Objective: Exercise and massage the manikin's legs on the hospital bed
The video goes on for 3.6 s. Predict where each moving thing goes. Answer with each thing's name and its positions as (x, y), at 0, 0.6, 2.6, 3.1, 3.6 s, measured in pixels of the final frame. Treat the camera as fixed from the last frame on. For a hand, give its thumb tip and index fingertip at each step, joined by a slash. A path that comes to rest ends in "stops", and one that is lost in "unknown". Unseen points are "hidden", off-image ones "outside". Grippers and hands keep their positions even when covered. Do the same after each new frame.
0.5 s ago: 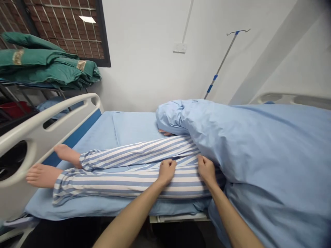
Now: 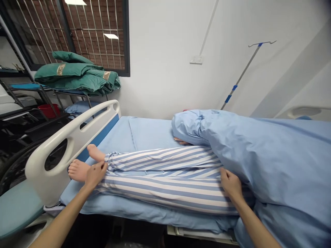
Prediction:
manikin leg in striped pajamas: (154, 159) (154, 159) (153, 159) (153, 154) (161, 141)
right hand: (221, 169)/(222, 178) (194, 167)/(197, 174) (93, 166)/(100, 157) (85, 150)/(96, 144) (86, 112)/(100, 111)

